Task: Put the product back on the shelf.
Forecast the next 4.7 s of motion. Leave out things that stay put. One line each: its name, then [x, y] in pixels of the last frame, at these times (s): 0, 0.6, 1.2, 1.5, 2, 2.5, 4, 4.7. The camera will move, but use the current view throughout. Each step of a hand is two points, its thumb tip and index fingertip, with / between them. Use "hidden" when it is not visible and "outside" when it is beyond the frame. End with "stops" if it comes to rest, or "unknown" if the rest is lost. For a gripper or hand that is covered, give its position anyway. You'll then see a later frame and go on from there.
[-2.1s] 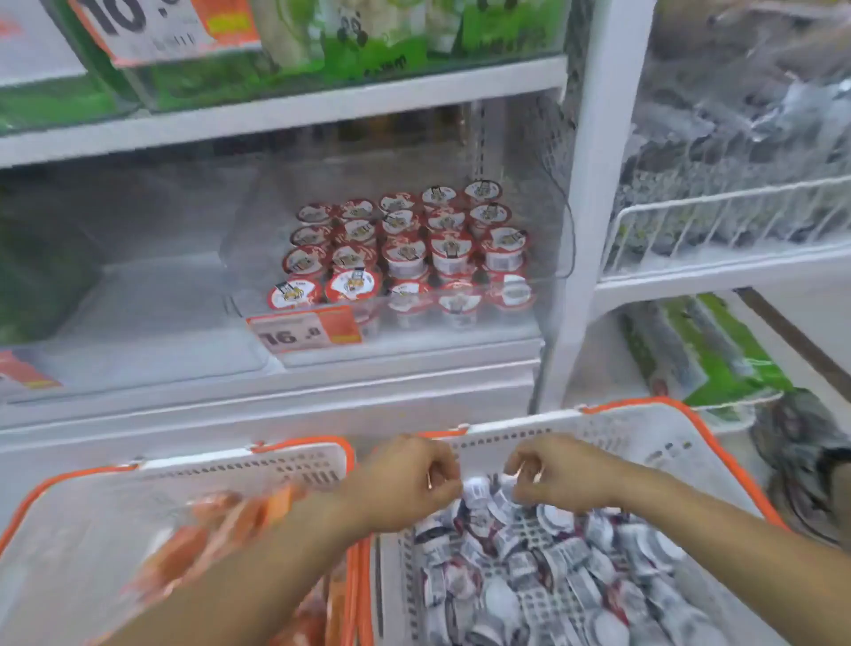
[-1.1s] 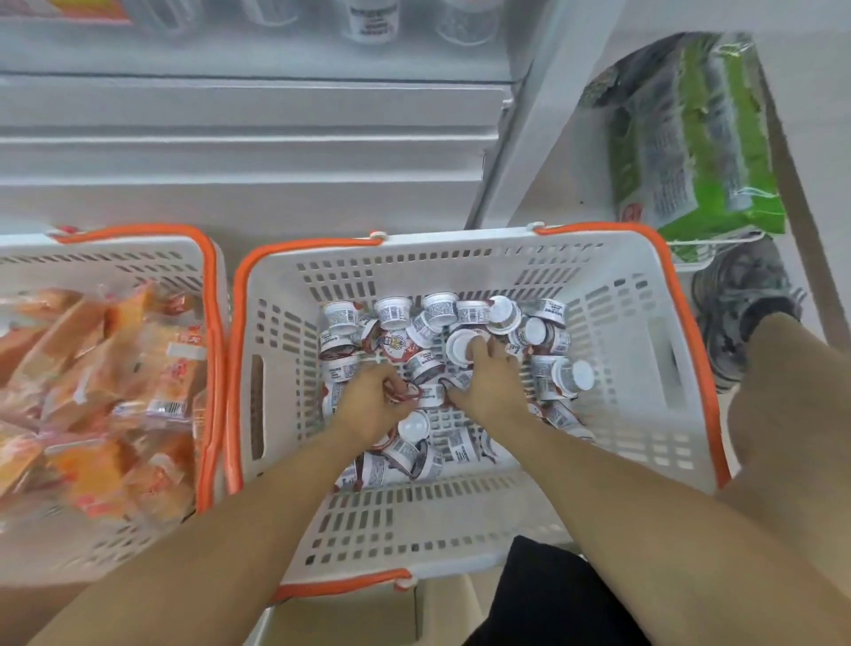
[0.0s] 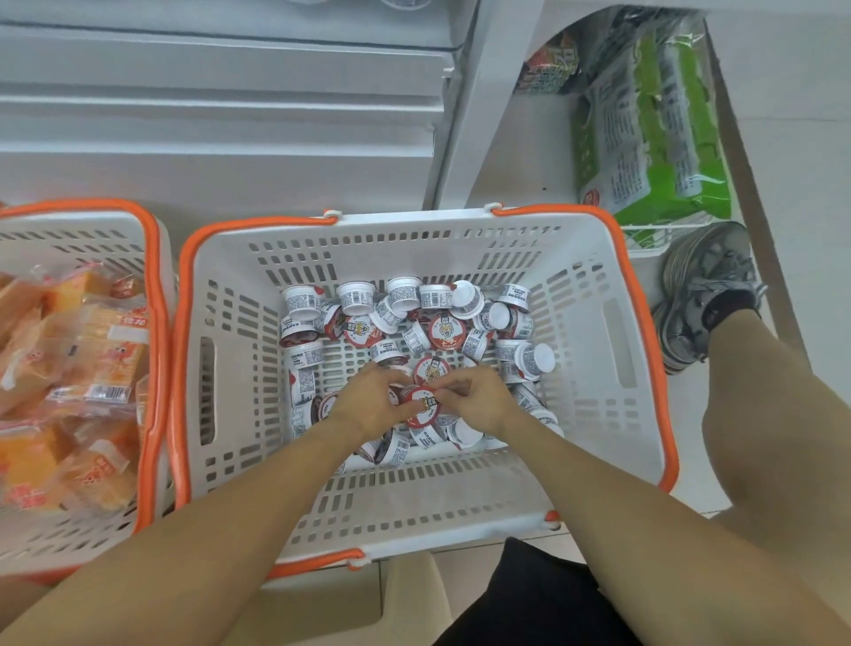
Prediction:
small white cup with red tiger lid: [420, 406] [380, 378] [155, 62] hidden outside outside outside outside
small white cup with red tiger lid: [394, 398] [351, 410] [104, 213] outside outside outside outside outside
small white cup with red tiger lid: [431, 370] [434, 381] outside outside outside outside hidden hidden
left hand: [426, 402]/[413, 378] [382, 377]/[359, 378] [86, 2]/[165, 107] unknown
right hand: [439, 397]/[430, 390] [447, 373]/[448, 369] outside outside outside outside outside outside

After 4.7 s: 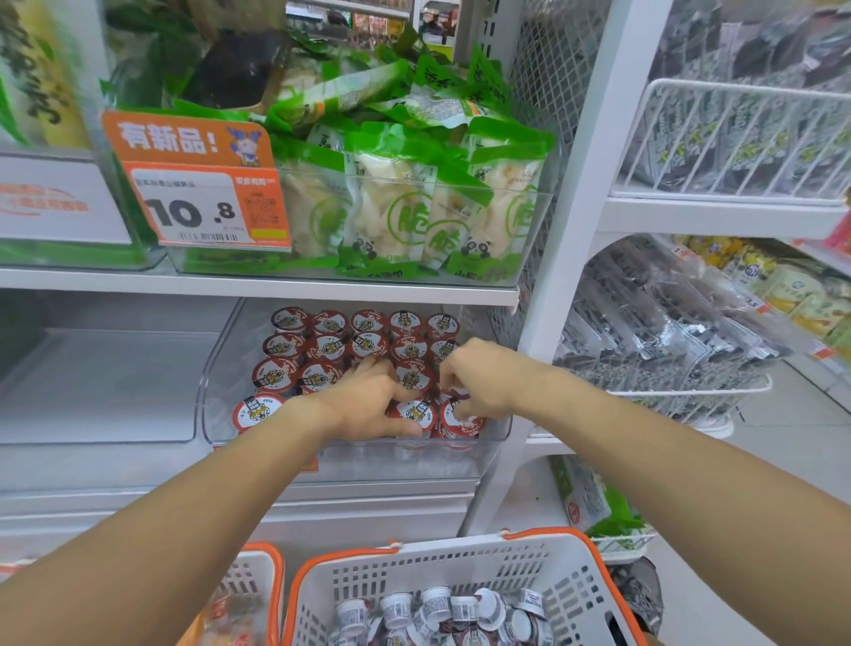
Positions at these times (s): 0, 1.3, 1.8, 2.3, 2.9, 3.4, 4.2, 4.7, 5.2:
small white cup with red tiger lid: hidden outside outside outside outside outside outside [276, 508] [202, 442]
small white cup with red tiger lid: hidden hidden hidden outside outside outside [454, 608] [359, 461] [272, 396]
small white cup with red tiger lid: hidden hidden hidden hidden hidden hidden outside [344, 495] [254, 425]
left hand: [419, 426]/[420, 390] outside outside outside outside outside outside/[400, 643] [342, 546]/[336, 463] [263, 446]/[238, 425]
right hand: [458, 411]/[450, 385] outside outside outside outside outside [439, 624]/[431, 630] [344, 447]/[312, 485] [256, 385]/[251, 405]

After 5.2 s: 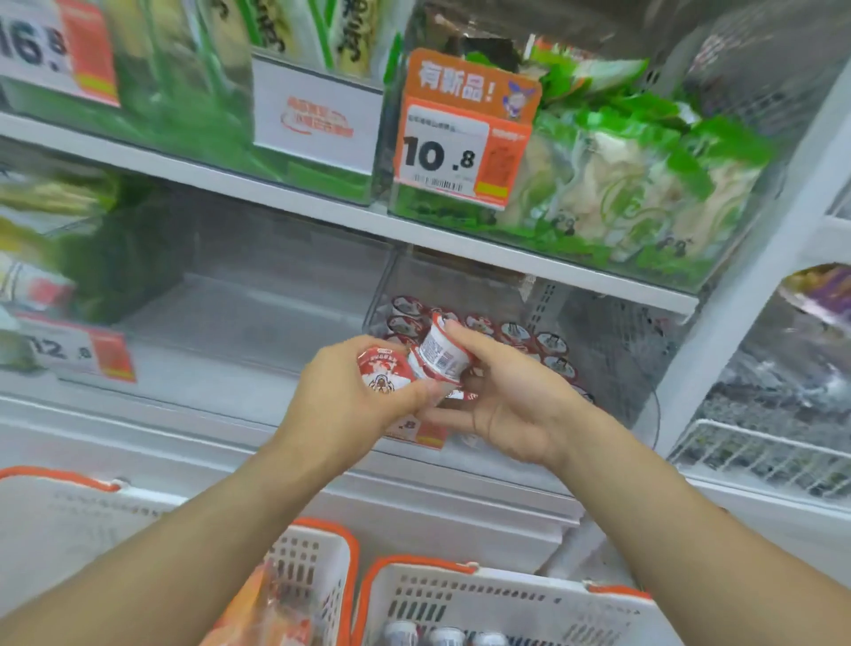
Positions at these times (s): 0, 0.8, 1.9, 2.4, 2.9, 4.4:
small white cup with red tiger lid: [447, 346] [471, 291] [497, 308] [480, 314] [479, 313] hidden
small white cup with red tiger lid: [429, 369] [428, 293] [460, 308] [448, 307] [448, 305] hidden
left hand: [447, 387]/[415, 365] [443, 309]/[425, 268] [457, 324]/[462, 296] [434, 307]/[449, 295] [445, 306]/[445, 292] outside
right hand: [439, 330]/[421, 352] [477, 269]/[465, 278] [514, 302]/[512, 306] [481, 314]/[490, 306] [482, 312]/[486, 305] outside

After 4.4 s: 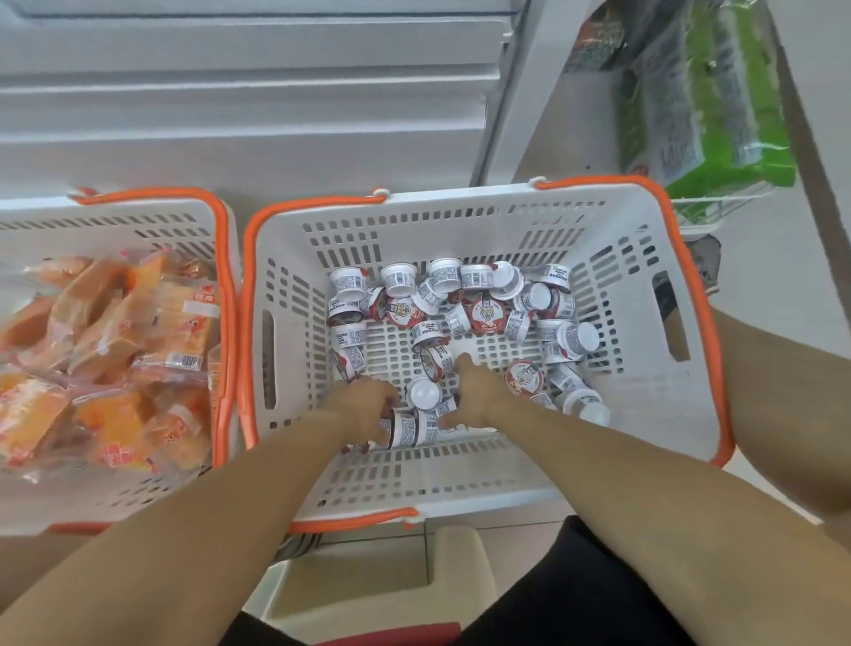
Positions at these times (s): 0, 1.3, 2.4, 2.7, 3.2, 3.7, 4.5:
small white cup with red tiger lid: [402, 428] [386, 433] [385, 439] [383, 442] [376, 321] [65, 8] outside
small white cup with red tiger lid: hidden [430, 432] [443, 408] [451, 401] [441, 272] outside hidden
small white cup with red tiger lid: hidden hidden hidden hidden [435, 305] [150, 55] outside
left hand: [386, 440]/[394, 403] [372, 459]/[396, 410] [411, 429]/[399, 406] [413, 425]/[403, 402] [378, 283]/[405, 296] outside unknown
right hand: [440, 427]/[458, 373] [413, 424]/[421, 402] [437, 402]/[442, 391] [443, 396]/[447, 385] [442, 262]/[435, 256] outside outside

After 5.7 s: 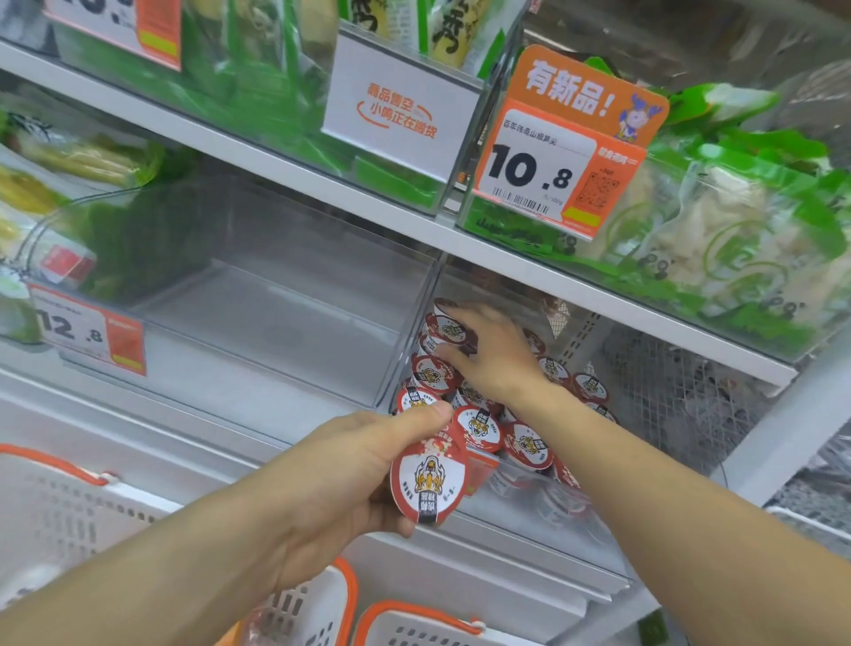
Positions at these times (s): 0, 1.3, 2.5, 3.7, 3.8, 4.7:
small white cup with red tiger lid: [429, 473] [510, 393] [483, 351] hidden hidden hidden
small white cup with red tiger lid: hidden [514, 354] [527, 369] hidden hidden hidden
left hand: [469, 417]/[464, 464] [511, 355]/[491, 362] [484, 356]/[488, 327] outside outside outside
right hand: [440, 343]/[444, 310] [516, 361]/[521, 362] [525, 370]/[528, 354] outside outside outside

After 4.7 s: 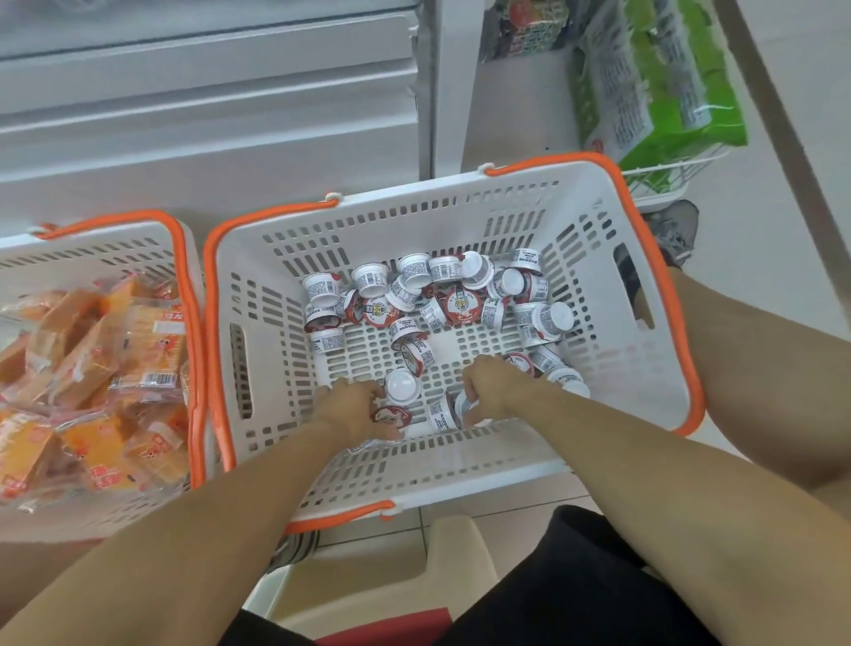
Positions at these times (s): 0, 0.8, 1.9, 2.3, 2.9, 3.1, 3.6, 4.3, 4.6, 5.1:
small white cup with red tiger lid: [449, 410] [432, 393] [361, 327] outside outside outside outside outside outside hidden
small white cup with red tiger lid: [390, 418] [389, 413] [335, 364] outside hidden hidden hidden outside outside outside
small white cup with red tiger lid: hidden hidden hidden [57, 83] outside outside outside outside outside outside
left hand: [402, 432]/[383, 399] [388, 413]/[386, 377] [351, 386]/[359, 363] [11, 48]/outside unknown
right hand: [466, 422]/[473, 395] [427, 433]/[433, 379] [366, 378]/[356, 337] outside outside outside unknown

